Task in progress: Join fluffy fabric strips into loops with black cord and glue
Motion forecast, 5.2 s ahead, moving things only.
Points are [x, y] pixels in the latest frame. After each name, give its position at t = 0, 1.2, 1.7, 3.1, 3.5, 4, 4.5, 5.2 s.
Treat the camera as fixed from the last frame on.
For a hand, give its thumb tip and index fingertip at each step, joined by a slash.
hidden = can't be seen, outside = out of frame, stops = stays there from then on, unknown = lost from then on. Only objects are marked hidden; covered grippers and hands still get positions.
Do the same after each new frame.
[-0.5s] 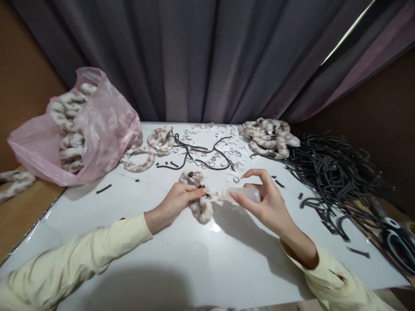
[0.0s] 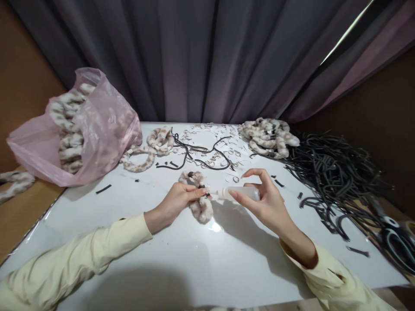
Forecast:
fluffy spotted fabric loop with black binding: [200, 201] [200, 202] [201, 202] [199, 196] [187, 182] [178, 175] stops
translucent glue bottle: [240, 194] [244, 195] [280, 156] [259, 166] [259, 166] hidden hidden hidden
pink-handled thread snips: hidden hidden [278, 197] [284, 194] [239, 179] [214, 160] [217, 152] [216, 158]
left hand: [209, 190]/[207, 201] [209, 189]/[208, 201] [208, 188]/[209, 198] [206, 173]/[211, 185] [194, 160]/[200, 173] [179, 145]/[191, 157] stops
right hand: [231, 190]/[245, 179] [233, 190]/[246, 180] [281, 157]/[270, 159] [286, 197]/[280, 198] [236, 185]/[229, 174] [211, 163]/[205, 157] [217, 144]/[217, 170] [206, 164]/[216, 158]

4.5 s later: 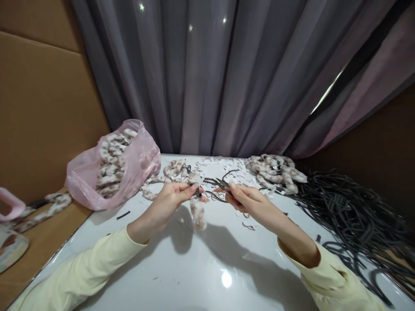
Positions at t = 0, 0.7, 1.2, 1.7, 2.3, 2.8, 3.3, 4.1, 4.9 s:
pink-handled thread snips: [228, 188] [227, 194] [232, 186] [235, 187] [234, 190] [224, 203] [224, 203] [220, 208] [211, 207]
left hand: [201, 184]/[207, 194] [200, 184]/[206, 193] [199, 183]/[206, 191] [199, 183]/[205, 191] [198, 183]/[205, 190] [201, 187]/[208, 191] [202, 189]/[209, 195] [204, 193]/[209, 198] [205, 192]/[209, 196]
right hand: [228, 184]/[228, 205] [220, 199]/[227, 193] [224, 189]/[233, 192] [234, 176]/[226, 192] [228, 186]/[237, 199] [217, 208]/[219, 209] [218, 207]/[219, 210] [215, 212]/[217, 216] [215, 211]/[211, 205]

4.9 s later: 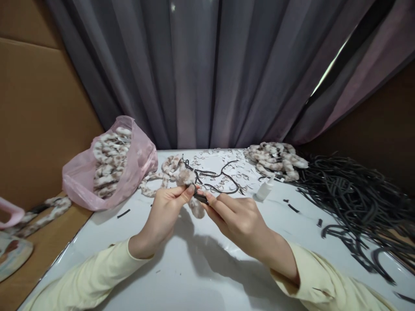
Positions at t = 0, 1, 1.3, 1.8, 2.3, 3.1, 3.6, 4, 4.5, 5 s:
pink-handled thread snips: [206, 200] [212, 192] [213, 193] [216, 192] [213, 196] [211, 198] [209, 194] [214, 192] stops
left hand: [198, 185]/[203, 189] [197, 180]/[203, 186] [201, 184]/[199, 196] [200, 184]/[205, 192] [201, 184]/[208, 192] [199, 185]/[203, 191] [200, 182]/[204, 186] [199, 178]/[205, 181] [200, 180]/[206, 182] [202, 179]/[207, 185]
right hand: [209, 204]/[205, 198] [211, 195]/[225, 207] [211, 195]/[218, 203] [216, 194]/[237, 209] [212, 198]/[228, 211] [209, 199]/[216, 207] [207, 195]/[214, 205] [212, 195]/[229, 208] [211, 196]/[225, 208] [209, 193]/[225, 205]

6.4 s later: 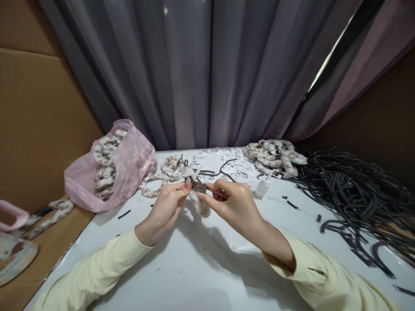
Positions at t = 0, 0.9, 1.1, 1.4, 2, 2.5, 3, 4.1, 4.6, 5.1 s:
fluffy spotted fabric loop with black binding: [198, 200] [197, 200] [196, 202] [194, 199] [190, 210] [226, 159] hidden hidden hidden hidden
pink-handled thread snips: [208, 191] [208, 191] [207, 192] [211, 188] [250, 221] [249, 228] [253, 227] [276, 220] [282, 223] [289, 227]
fluffy spotted fabric strip: [152, 186] [152, 186] [152, 186] [152, 186] [152, 186] [152, 186] [152, 186] [152, 186] [149, 186] [147, 201]
left hand: [196, 181]/[195, 194] [195, 180]/[197, 192] [197, 182]/[196, 195] [193, 178]/[197, 185] [182, 186]/[187, 190] [231, 148]/[238, 155] [257, 120]/[259, 127] [136, 231]/[140, 239] [137, 234]/[136, 238] [135, 207]/[141, 206]
right hand: [203, 192]/[220, 202] [205, 193]/[224, 203] [203, 194]/[220, 204] [207, 190]/[222, 198] [247, 223]/[255, 229] [247, 229]/[250, 233] [251, 229]/[253, 229] [274, 223]/[272, 211] [160, 187]/[156, 185] [145, 201]/[146, 202]

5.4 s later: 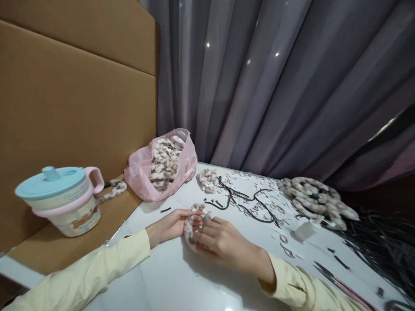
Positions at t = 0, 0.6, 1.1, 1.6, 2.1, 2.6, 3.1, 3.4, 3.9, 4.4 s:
fluffy spotted fabric strip: [194, 228] [236, 267] [234, 264] [231, 268] [233, 250] [235, 241] [235, 236] [231, 234] [241, 226] [245, 229]
black cord piece: [229, 198] [227, 200] [236, 198] [253, 186] [306, 227] [244, 225] [253, 221] [247, 222] [243, 225] [253, 249]
left hand: [196, 213]/[200, 212] [239, 236]/[236, 244] [238, 234]/[240, 249] [239, 238]/[239, 252] [243, 224]/[244, 243] [248, 221]/[244, 234] [253, 215]/[242, 235] [252, 225]/[239, 236] [243, 229]/[235, 237] [244, 234]/[242, 237]
right hand: [197, 240]/[195, 235] [224, 189]/[225, 186] [236, 184]/[233, 178] [251, 174]/[249, 172] [273, 189]/[260, 181] [254, 227]/[250, 230] [250, 218]/[250, 224] [253, 222]/[251, 226] [262, 217]/[251, 222] [253, 220]/[241, 226]

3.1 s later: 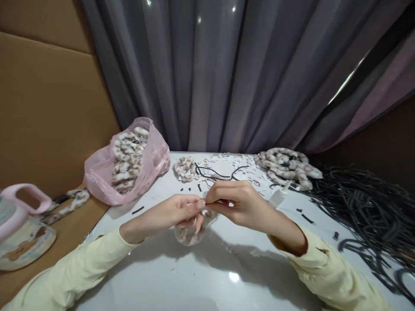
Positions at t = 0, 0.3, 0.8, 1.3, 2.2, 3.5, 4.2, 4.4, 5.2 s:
fluffy spotted fabric strip: [193, 226] [192, 224] [205, 212] [208, 215] [194, 213] [193, 194] [195, 190] [195, 195] [207, 215]
black cord piece: [215, 205] [210, 206] [210, 210] [219, 232] [221, 236] [208, 205] [202, 189] [205, 196] [237, 214]
left hand: [208, 200]/[202, 223] [210, 210]/[201, 223] [205, 215]/[198, 225] [204, 221]/[204, 224] [200, 194]/[197, 198] [190, 197]/[195, 194] [192, 195]/[195, 191] [192, 199]/[197, 195] [192, 217]/[215, 214]
right hand: [206, 204]/[207, 210] [209, 208]/[208, 213] [220, 200]/[211, 207] [214, 204]/[202, 213] [219, 195]/[207, 198] [199, 184]/[199, 190] [207, 195]/[198, 181] [217, 205]/[200, 191] [211, 201]/[202, 198]

